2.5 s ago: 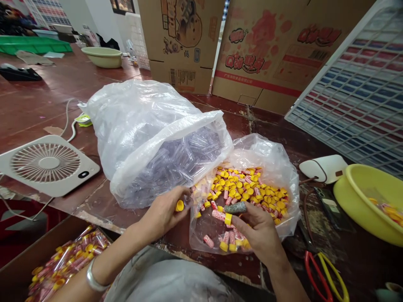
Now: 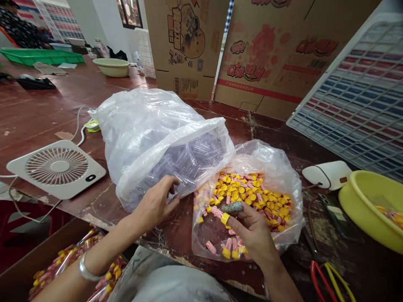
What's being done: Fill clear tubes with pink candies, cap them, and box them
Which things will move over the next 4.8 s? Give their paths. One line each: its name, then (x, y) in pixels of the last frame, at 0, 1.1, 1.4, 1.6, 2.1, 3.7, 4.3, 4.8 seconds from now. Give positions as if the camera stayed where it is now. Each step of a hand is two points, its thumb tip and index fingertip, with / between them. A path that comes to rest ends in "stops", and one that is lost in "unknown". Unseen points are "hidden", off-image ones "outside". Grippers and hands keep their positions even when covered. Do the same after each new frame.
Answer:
pink candy with yellow cap: (221, 216) (186, 188) (183, 197) (176, 219) (189, 233) hidden hidden hidden
clear plastic tube: (171, 195) (178, 197) (180, 198) (172, 220) (185, 236) hidden hidden hidden
clear plastic tube: hidden hidden (189, 187) (188, 212) (200, 233) hidden hidden hidden
left hand: (179, 193)/(181, 186) (177, 185)/(184, 185) (185, 196)/(193, 187) (185, 217)/(193, 208) (200, 238)/(201, 234) unknown
right hand: (224, 215)/(222, 213) (234, 211)/(240, 218) (220, 211)/(220, 215) (217, 208)/(214, 213) (212, 228)/(219, 233) (289, 198)/(293, 203) (381, 196)/(384, 197) (296, 222)/(299, 232)

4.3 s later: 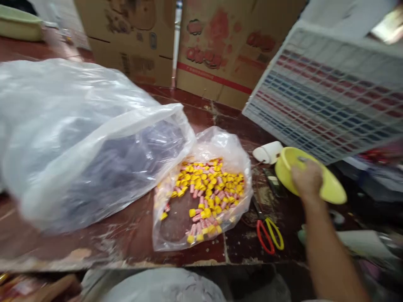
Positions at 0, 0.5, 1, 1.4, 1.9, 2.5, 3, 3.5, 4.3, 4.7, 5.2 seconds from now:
pink candy with yellow cap: hidden hidden hidden hidden hidden hidden (177, 206) (164, 213) (143, 186) (150, 222) (150, 192)
clear plastic tube: hidden hidden hidden hidden hidden (138, 182) (143, 226) (160, 223) (139, 190) (144, 229) hidden
pink candy with yellow cap: hidden hidden hidden hidden hidden hidden hidden hidden (188, 203) (167, 219) (160, 194)
clear plastic tube: hidden hidden hidden hidden hidden hidden hidden hidden (156, 183) (163, 232) hidden
right hand: (292, 164)/(294, 164) (241, 196)/(244, 204) (213, 242)/(215, 220) (225, 223)/(230, 235) (199, 224)/(203, 230) (184, 222)/(182, 221) (181, 210)/(179, 199) (147, 244)/(161, 211) (191, 206)/(192, 201) (165, 239)/(167, 212) (176, 225)/(188, 192)

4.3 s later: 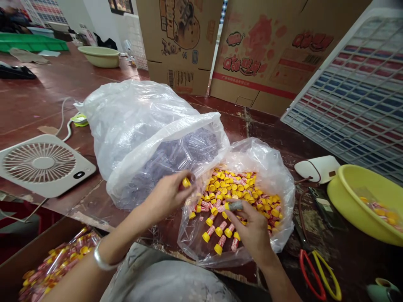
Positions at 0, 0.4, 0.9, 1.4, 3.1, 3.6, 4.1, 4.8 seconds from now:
pink candy with yellow cap: (186, 183) (193, 217) (191, 190) (195, 162) hidden hidden hidden hidden
clear plastic tube: (183, 186) (189, 222) hidden hidden hidden hidden hidden hidden
pink candy with yellow cap: (223, 207) (208, 218) (199, 193) hidden hidden hidden hidden hidden
clear plastic tube: (196, 182) (205, 230) hidden hidden hidden hidden hidden hidden
pink candy with yellow cap: hidden hidden hidden hidden hidden hidden (223, 212) (201, 211)
clear plastic tube: hidden hidden hidden hidden hidden hidden (180, 196) (199, 219)
left hand: (195, 187)/(194, 184) (213, 226)/(210, 228) (193, 198)/(195, 193) (193, 160)/(196, 161) unknown
right hand: (226, 211)/(227, 207) (207, 236)/(208, 212) (213, 226)/(226, 197) (232, 224)/(231, 226) (229, 238)/(224, 234) (220, 234)/(216, 236) (226, 218)/(228, 209) (192, 235)/(204, 203)

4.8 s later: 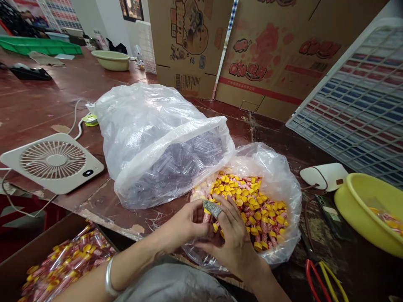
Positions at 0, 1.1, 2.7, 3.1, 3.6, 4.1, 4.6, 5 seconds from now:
pink candy with yellow cap: (207, 214) (200, 221) (189, 222) (187, 220) (103, 253) hidden hidden hidden
clear plastic tube: (206, 221) (197, 228) hidden hidden hidden hidden hidden hidden
pink candy with yellow cap: hidden (219, 224) (199, 224) (199, 219) (117, 251) hidden hidden hidden
pink candy with yellow cap: hidden hidden (218, 219) (209, 219) (129, 254) hidden hidden hidden
clear plastic tube: hidden hidden (207, 230) (205, 239) (123, 263) hidden hidden hidden
pink candy with yellow cap: hidden hidden hidden hidden hidden hidden (222, 221) (202, 220)
clear plastic tube: hidden hidden hidden hidden hidden hidden (178, 195) (191, 234)
left hand: (217, 226)/(216, 217) (221, 236)/(219, 234) (210, 239)/(197, 239) (211, 236)/(209, 235) (128, 268)/(130, 259) unknown
right hand: (198, 237)/(211, 205) (215, 243)/(218, 220) (228, 221)/(225, 213) (197, 256)/(209, 217) (219, 235)/(217, 220) (220, 226)/(217, 228) (229, 223)/(230, 215) (209, 225)/(208, 216)

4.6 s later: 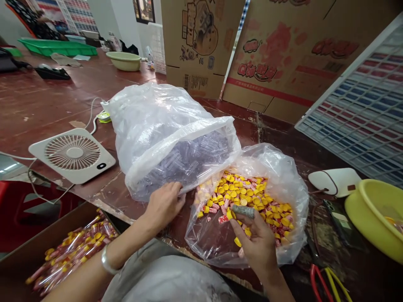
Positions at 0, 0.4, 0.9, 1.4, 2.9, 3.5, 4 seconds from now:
pink candy with yellow cap: (225, 217) (207, 215) (207, 204) (204, 177) (209, 171) (189, 192) (194, 225)
clear plastic tube: (183, 190) (196, 227) (205, 211) hidden hidden hidden hidden
clear candy tube with yellow cap: hidden hidden hidden hidden (214, 166) (198, 188) (205, 223)
left hand: (182, 195)/(181, 195) (201, 232)/(195, 228) (219, 212)/(216, 209) (207, 179)/(206, 174) (211, 174)/(212, 172) (208, 196)/(206, 193) (217, 237)/(209, 237)
right hand: (233, 220)/(234, 213) (213, 220)/(213, 211) (204, 231)/(219, 202) (227, 207)/(229, 205) (244, 219)/(248, 215) (228, 217)/(223, 217) (228, 215)/(225, 207)

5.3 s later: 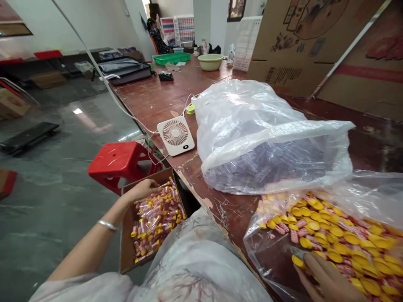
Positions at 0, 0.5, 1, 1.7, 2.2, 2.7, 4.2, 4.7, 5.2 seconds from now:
pink candy with yellow cap: hidden hidden (318, 239) (252, 200) (257, 203) (262, 229) (248, 222) hidden hidden
clear plastic tube: hidden hidden (282, 230) (262, 213) (252, 205) (257, 231) (244, 224) hidden hidden
pink candy with yellow cap: hidden hidden hidden hidden hidden (294, 220) (264, 224) hidden hidden
clear plastic tube: hidden hidden hidden hidden hidden (273, 227) (259, 233) hidden hidden
left hand: (165, 193)/(160, 192) (252, 167)/(254, 170) (308, 252)/(310, 243) (254, 205)/(259, 202) (268, 213)/(270, 207) (283, 251)/(278, 240) (268, 235)/(260, 234) unknown
right hand: (305, 283)/(288, 267) (315, 269)/(308, 258) (332, 253)/(335, 242) (316, 259)/(327, 250) (298, 232)/(293, 226) (309, 238)/(310, 239) (265, 233)/(266, 223) (270, 261)/(284, 235) (320, 260)/(320, 265)

